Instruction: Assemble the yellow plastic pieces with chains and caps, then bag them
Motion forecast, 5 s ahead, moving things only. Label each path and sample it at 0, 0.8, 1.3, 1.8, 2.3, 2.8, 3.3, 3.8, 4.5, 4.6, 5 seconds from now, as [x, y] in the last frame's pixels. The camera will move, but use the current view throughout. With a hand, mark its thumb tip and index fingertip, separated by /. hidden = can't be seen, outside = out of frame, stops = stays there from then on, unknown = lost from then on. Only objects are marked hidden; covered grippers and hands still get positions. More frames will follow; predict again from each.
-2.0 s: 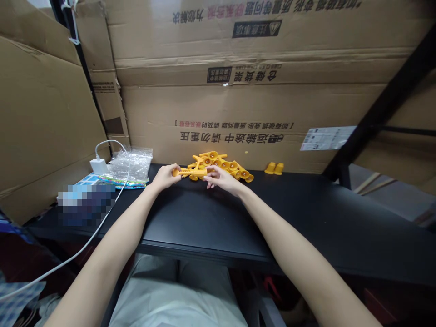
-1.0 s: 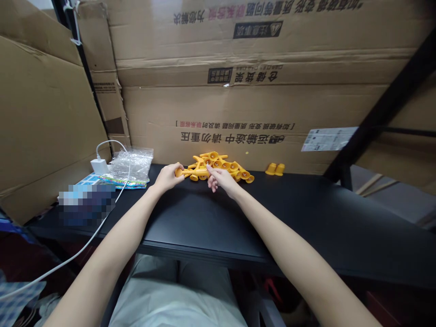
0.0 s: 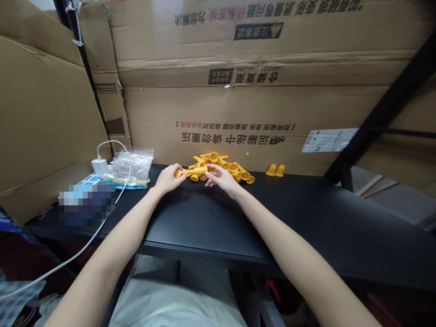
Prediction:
yellow T-shaped piece with cap: [193, 171] [196, 168] [238, 154] [229, 159] [230, 160] [231, 161] [231, 161] hidden hidden hidden hidden
yellow T-shaped piece with chain: hidden hidden hidden hidden hidden [181, 170] [181, 170] [175, 172] [170, 180] [169, 179] [176, 173]
yellow plastic cap: [272, 170] [272, 170] [272, 170] [272, 170] [272, 170] [272, 170] [272, 170] [277, 165] [253, 151] [235, 150] [197, 178]
left hand: [186, 174]/[182, 172] [185, 170]/[182, 158] [185, 172]/[184, 165] [187, 174]/[187, 169] [187, 175]/[188, 171] [187, 175]/[189, 173] [172, 183]/[181, 177] [176, 180]/[177, 182] [165, 180]/[170, 178] [165, 180]/[169, 178] [169, 177]/[173, 173]
right hand: [204, 173]/[203, 166] [207, 169]/[210, 164] [240, 162]/[243, 155] [231, 168]/[230, 157] [235, 169]/[235, 156] [268, 174]/[267, 170] [264, 173]/[263, 172] [270, 170]/[270, 168] [249, 158]/[258, 152] [233, 160]/[238, 152] [202, 184]/[199, 176]

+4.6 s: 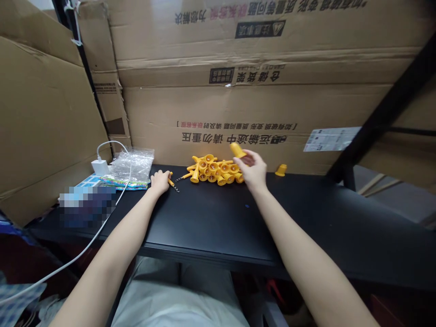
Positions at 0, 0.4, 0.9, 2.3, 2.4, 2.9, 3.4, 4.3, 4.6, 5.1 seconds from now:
yellow T-shaped piece with chain: [170, 180] [177, 174] [183, 173] [190, 174] [189, 173] [190, 173] [189, 172] [190, 173] [209, 154] [234, 160]
yellow plastic cap: [238, 151] [199, 179] [205, 174] [207, 175] [206, 175] [207, 175] [205, 172] [204, 174] [227, 158] [248, 166]
left hand: [166, 180]/[170, 178] [170, 177]/[174, 174] [176, 177]/[179, 173] [188, 178]/[188, 174] [186, 178]/[187, 174] [187, 178]/[188, 173] [189, 177]/[187, 174] [190, 177]/[187, 173] [185, 176]/[184, 168] [179, 182]/[179, 183]
right hand: [234, 160]/[240, 152] [203, 185]/[200, 176] [208, 180]/[203, 172] [211, 168]/[212, 180] [209, 172]/[209, 174] [211, 167]/[214, 180] [208, 176]/[206, 165] [208, 174]/[208, 171] [227, 161]/[231, 156] [245, 170]/[248, 161]

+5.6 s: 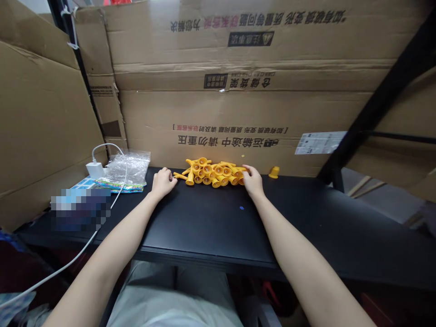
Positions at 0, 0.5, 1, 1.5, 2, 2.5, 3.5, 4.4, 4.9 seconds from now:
yellow T-shaped piece with chain: [180, 176] [179, 177] [180, 177] [179, 186] [171, 181] [178, 186] [184, 181] [187, 178] [186, 177]
yellow plastic cap: [274, 173] [274, 173] [274, 173] [274, 173] [277, 168] [269, 167] [200, 182] [202, 178] [201, 176]
left hand: [173, 179]/[171, 181] [179, 188]/[177, 191] [175, 188]/[181, 186] [179, 189]/[181, 188] [183, 189]/[188, 183] [172, 186]/[175, 184] [179, 183]/[181, 179] [183, 180]/[185, 176] [185, 181]/[183, 176]
right hand: [244, 172]/[241, 166] [271, 182]/[270, 177] [269, 177]/[267, 172] [267, 174]/[268, 172] [271, 171]/[272, 169] [266, 169]/[279, 169] [206, 186]/[202, 177] [207, 175]/[211, 181] [206, 175]/[204, 171]

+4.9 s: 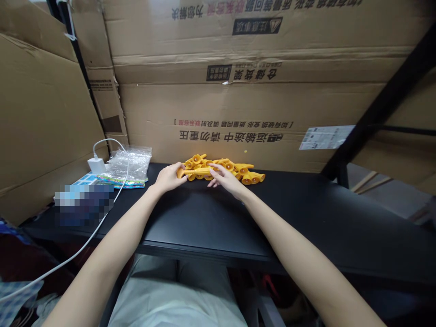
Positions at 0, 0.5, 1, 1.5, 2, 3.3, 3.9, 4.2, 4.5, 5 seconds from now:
yellow T-shaped piece with chain: [188, 173] [187, 173] [187, 173] [197, 149] hidden hidden hidden hidden hidden hidden
yellow plastic cap: [203, 172] [203, 172] [202, 173] [217, 156] [241, 166] hidden hidden hidden hidden hidden
clear plastic bag with printed header: hidden hidden hidden hidden hidden hidden hidden hidden [139, 159] [160, 153]
left hand: [187, 176]/[185, 171] [188, 174]/[184, 172] [189, 175]/[184, 172] [191, 173]/[183, 152] [183, 175]/[185, 166] [216, 161]/[211, 158] [154, 167]/[149, 156] unknown
right hand: [208, 171]/[206, 167] [207, 175]/[204, 166] [206, 175]/[204, 168] [219, 162]/[222, 153] [238, 170]/[238, 162] [254, 166]/[250, 161] [244, 163]/[241, 156] [209, 175]/[205, 167] [192, 182]/[187, 173] [192, 176]/[194, 173]

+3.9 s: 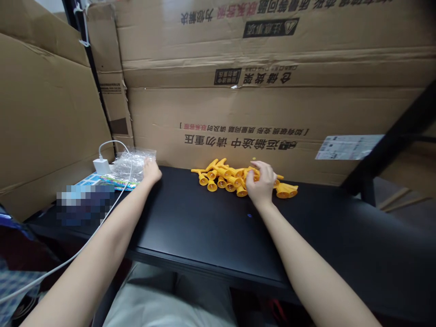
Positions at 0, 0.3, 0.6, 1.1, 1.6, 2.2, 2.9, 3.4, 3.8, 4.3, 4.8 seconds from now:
clear plastic bag with printed header: hidden hidden [143, 161] [163, 156] [179, 178] [166, 174] [162, 174] [165, 175] [173, 174] [178, 177] [186, 171]
yellow T-shaped piece with cap: hidden hidden hidden [206, 171] [210, 176] [198, 171] [196, 185] [194, 184] [192, 188] [183, 186] [182, 173]
right hand: [251, 171]/[249, 163] [213, 182]/[209, 173] [194, 188]/[190, 179] [196, 181]/[198, 178] [209, 185]/[210, 179] [202, 174]/[204, 170] [202, 190]/[201, 188] [198, 187]/[199, 185] [193, 192]/[193, 190] [192, 192]/[190, 191] [192, 182]/[189, 177]

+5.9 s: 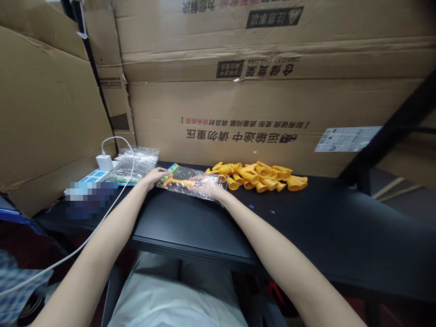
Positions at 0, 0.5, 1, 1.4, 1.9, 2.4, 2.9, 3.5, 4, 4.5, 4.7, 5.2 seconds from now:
clear plastic bag with printed header: [193, 182] [183, 175] [176, 176] [177, 177] [176, 177] [176, 178] [179, 181] [182, 182] stops
yellow T-shaped piece with cap: [179, 183] [172, 180] [165, 180] [168, 181] [168, 181] [168, 181] [168, 181] [171, 188] [179, 191] [175, 191] stops
yellow T-shaped piece with cap: hidden hidden [214, 170] [213, 170] [206, 171] [204, 173] [195, 176] [188, 181] [188, 180] [183, 178] stops
left hand: [173, 174]/[170, 172] [163, 171]/[162, 167] [154, 173]/[151, 167] [161, 171]/[159, 163] [163, 173]/[160, 167] [163, 173]/[161, 167] [168, 173]/[167, 167] [170, 174]/[169, 168] [182, 179]/[181, 173] [164, 164]/[168, 165] [161, 165]/[167, 167] [163, 166]/[172, 170]
right hand: [191, 188]/[188, 182] [197, 177]/[193, 175] [223, 172]/[221, 168] [220, 172]/[220, 168] [212, 171]/[212, 167] [210, 175]/[207, 170] [202, 180]/[203, 175] [195, 185]/[195, 179] [195, 187]/[191, 180] [194, 185]/[192, 177] [192, 186]/[191, 175] [187, 187]/[190, 190]

